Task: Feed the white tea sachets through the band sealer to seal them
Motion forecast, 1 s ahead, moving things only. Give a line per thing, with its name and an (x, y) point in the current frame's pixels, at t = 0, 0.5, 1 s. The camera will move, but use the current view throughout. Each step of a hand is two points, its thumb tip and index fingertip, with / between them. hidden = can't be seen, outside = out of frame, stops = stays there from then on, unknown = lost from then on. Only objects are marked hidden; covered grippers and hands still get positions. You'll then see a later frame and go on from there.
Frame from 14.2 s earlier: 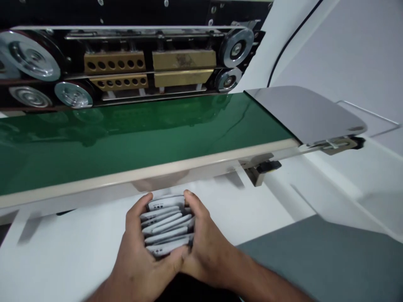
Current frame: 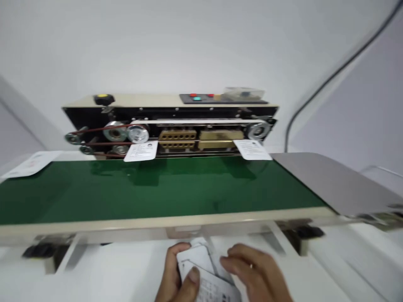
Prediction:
stack of white tea sachets: hidden (190, 283) (192, 296)

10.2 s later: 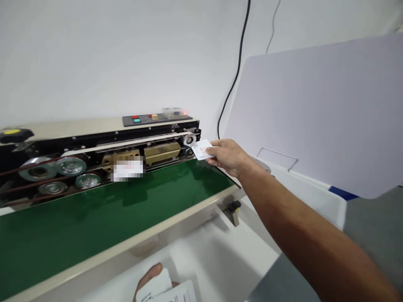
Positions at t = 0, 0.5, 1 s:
white tea sachet: (203, 149) (189, 154) (189, 154)
right hand: (205, 152)/(203, 150) (199, 183)/(203, 166) outside/(171, 286)

